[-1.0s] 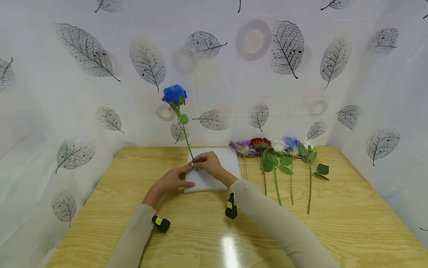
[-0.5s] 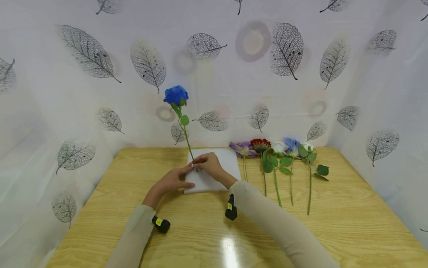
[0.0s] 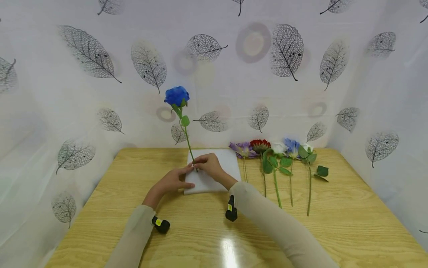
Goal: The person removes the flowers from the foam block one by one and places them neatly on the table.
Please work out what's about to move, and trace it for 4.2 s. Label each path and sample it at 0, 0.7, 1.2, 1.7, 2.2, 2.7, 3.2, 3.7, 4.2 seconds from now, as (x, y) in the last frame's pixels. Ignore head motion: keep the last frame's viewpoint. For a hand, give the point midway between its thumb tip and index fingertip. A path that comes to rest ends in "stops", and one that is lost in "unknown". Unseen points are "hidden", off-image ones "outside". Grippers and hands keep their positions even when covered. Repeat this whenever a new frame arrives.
blue rose with green stem: (184, 125) (184, 121) (185, 123) (194, 128) (215, 134) (244, 138) (271, 145) (297, 150) (319, 156)
right hand: (192, 163) (192, 162) (197, 163) (207, 169) (225, 176) (251, 180) (281, 185) (305, 190) (325, 196)

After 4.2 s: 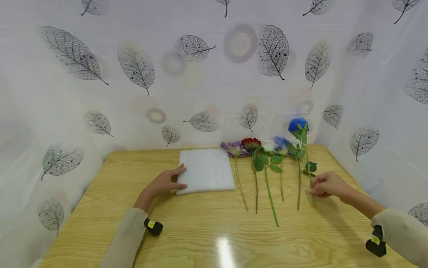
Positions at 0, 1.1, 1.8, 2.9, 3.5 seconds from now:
blue rose with green stem: (306, 153) (316, 164) (311, 165) (313, 167) hidden
right hand: (313, 191) (323, 195) (318, 197) (316, 192) unknown

